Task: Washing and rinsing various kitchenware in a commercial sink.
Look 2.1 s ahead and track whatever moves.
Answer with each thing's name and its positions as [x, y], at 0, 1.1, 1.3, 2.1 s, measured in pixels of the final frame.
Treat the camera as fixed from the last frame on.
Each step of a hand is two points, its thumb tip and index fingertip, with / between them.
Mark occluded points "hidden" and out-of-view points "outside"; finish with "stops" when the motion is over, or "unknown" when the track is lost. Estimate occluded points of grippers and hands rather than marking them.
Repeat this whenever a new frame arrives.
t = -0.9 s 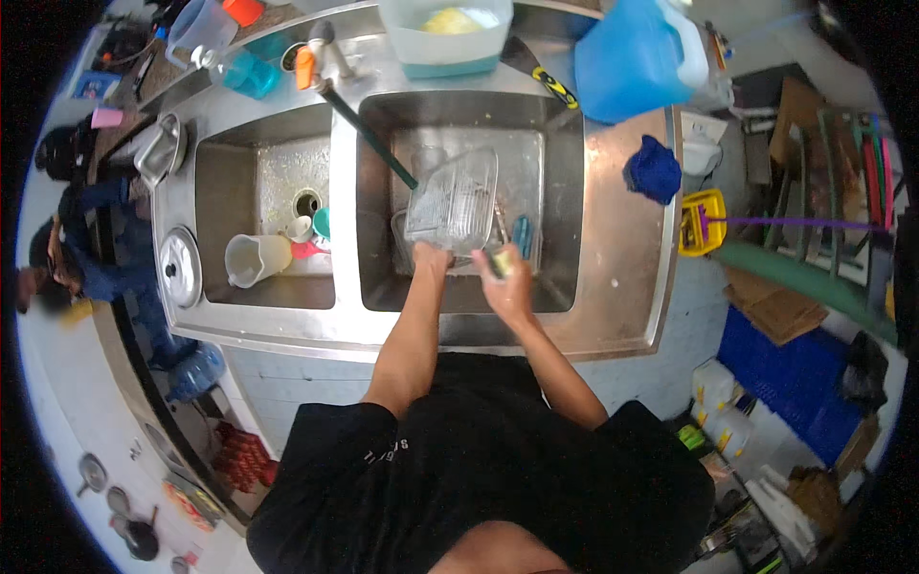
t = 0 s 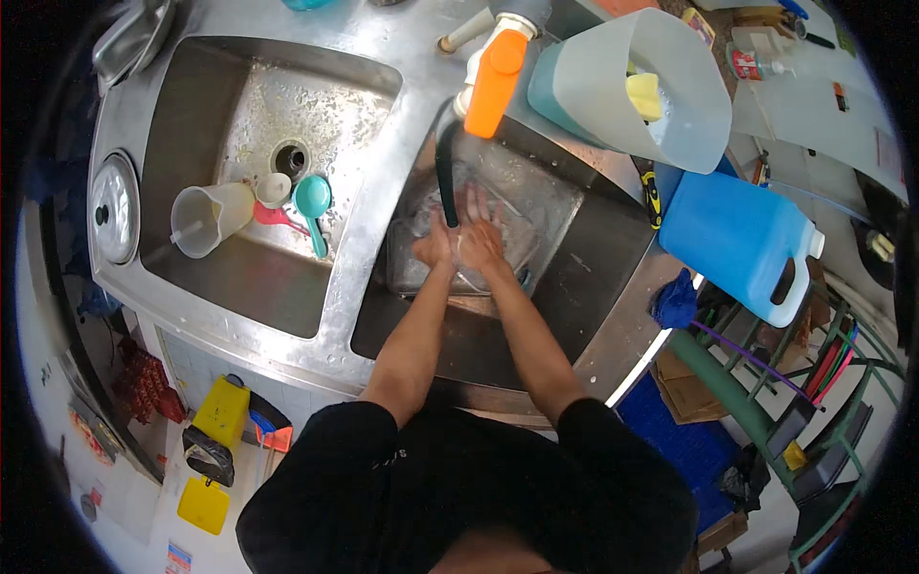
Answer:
clear plastic container: [485, 230] [476, 254] [481, 265] [476, 263]
left hand: [434, 207]/[442, 236] [427, 230]/[440, 239] [436, 234]/[441, 235] [437, 256]/[447, 254]
right hand: [455, 226]/[465, 194] [479, 221]/[500, 201] [491, 239]/[509, 215] [438, 222]/[444, 206]

